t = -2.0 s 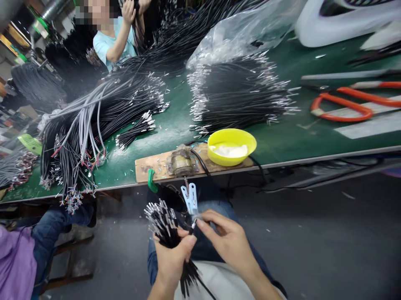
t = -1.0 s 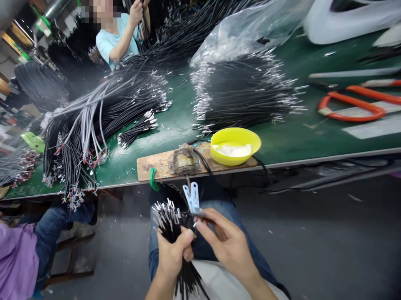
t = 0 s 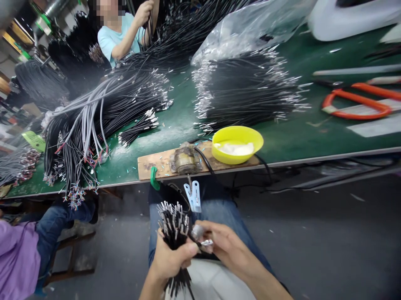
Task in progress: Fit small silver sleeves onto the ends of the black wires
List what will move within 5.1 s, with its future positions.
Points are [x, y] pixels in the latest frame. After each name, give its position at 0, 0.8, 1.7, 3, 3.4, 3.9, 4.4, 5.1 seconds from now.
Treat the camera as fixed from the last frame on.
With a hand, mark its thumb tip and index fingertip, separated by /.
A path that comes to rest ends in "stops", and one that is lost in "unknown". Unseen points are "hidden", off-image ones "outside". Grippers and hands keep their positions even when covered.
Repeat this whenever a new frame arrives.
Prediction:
bundle of black wires: [176, 239] [174, 240] [170, 242] [172, 232] [166, 228] [167, 220] [172, 228] [173, 237]
left hand: [197, 243]/[189, 249] [189, 229]/[187, 242] [184, 224]/[183, 242] [203, 233]/[192, 239] [197, 231]/[188, 232] [194, 217]/[188, 223] [192, 222]/[188, 219] [190, 228]/[187, 243]
right hand: [205, 235]/[195, 244] [194, 225]/[200, 239] [191, 229]/[192, 238] [206, 229]/[202, 239] [193, 182]/[193, 199] [190, 178]/[186, 193] [199, 200]/[204, 217] [192, 219]/[200, 238]

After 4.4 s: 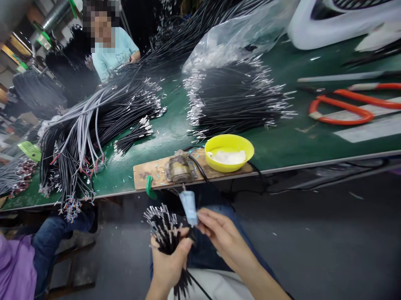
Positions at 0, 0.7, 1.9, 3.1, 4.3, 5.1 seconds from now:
bundle of black wires: [169, 242] [171, 251] [172, 244] [168, 242] [172, 249] [174, 249]
left hand: [189, 235]/[186, 231] [188, 241]/[186, 258] [192, 243]/[192, 251] [192, 231]/[191, 235] [194, 243]/[188, 248] [185, 238]/[190, 253]
right hand: [195, 212]/[201, 229] [189, 232]/[198, 252] [195, 233]/[197, 243] [188, 191]/[177, 202] [188, 231]/[196, 248] [190, 229]/[193, 247]

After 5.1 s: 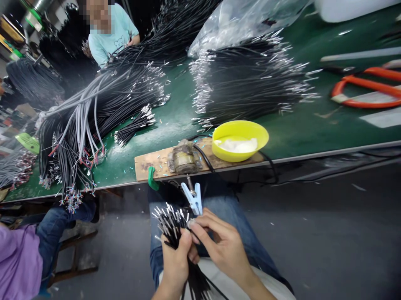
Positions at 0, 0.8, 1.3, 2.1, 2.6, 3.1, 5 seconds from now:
bundle of black wires: [176, 239] [176, 239] [174, 240] [172, 240] [171, 242] [165, 242] hidden
left hand: [188, 229]/[192, 243] [191, 229]/[190, 241] [190, 228]/[190, 239] [181, 231]/[190, 245] [188, 232]/[188, 244] [182, 226]/[183, 237] unknown
right hand: [193, 220]/[196, 237] [189, 222]/[193, 234] [188, 220]/[195, 234] [193, 221]/[190, 231] [190, 226]/[195, 242] [195, 236]/[194, 240] [189, 183]/[183, 193]

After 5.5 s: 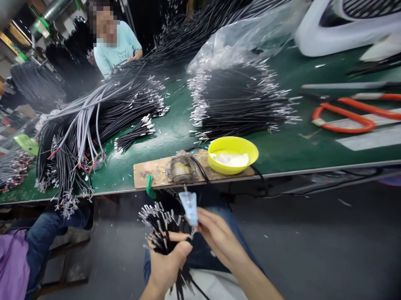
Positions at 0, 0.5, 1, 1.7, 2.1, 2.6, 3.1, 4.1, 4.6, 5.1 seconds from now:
bundle of black wires: [164, 241] [176, 253] [169, 249] [170, 246] [169, 250] [170, 251] [166, 245] [161, 241] [168, 244] [164, 249]
left hand: [189, 240]/[188, 238] [195, 248]/[190, 254] [185, 243]/[182, 252] [185, 233]/[183, 246] [182, 240]/[187, 257] [190, 242]/[187, 258] [182, 236]/[182, 250] [181, 239]/[180, 249] [183, 242]/[181, 251] [195, 253]/[187, 256]
right hand: [191, 210]/[194, 225] [181, 241]/[178, 240] [183, 233]/[186, 247] [191, 228]/[193, 245] [190, 234]/[187, 243] [193, 234]/[195, 245] [189, 236]/[191, 244] [190, 237]/[177, 218] unknown

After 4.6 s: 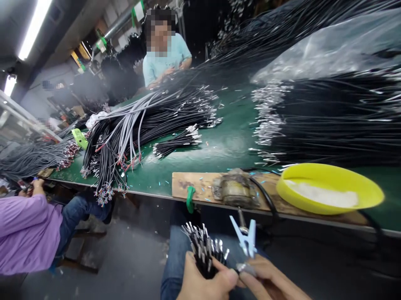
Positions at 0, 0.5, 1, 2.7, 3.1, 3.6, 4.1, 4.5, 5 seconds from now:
bundle of black wires: [207, 263] [202, 266] [199, 253] [202, 264] [204, 273] [205, 272] [203, 269] [206, 268] [207, 270]
left hand: [230, 267]/[221, 278] [248, 286]/[233, 286] [238, 265]/[233, 266] [216, 255]/[218, 263] [226, 268]/[217, 282] [233, 269]/[225, 285] [227, 265]/[219, 281] [225, 261]/[219, 275] [227, 268]/[224, 284]

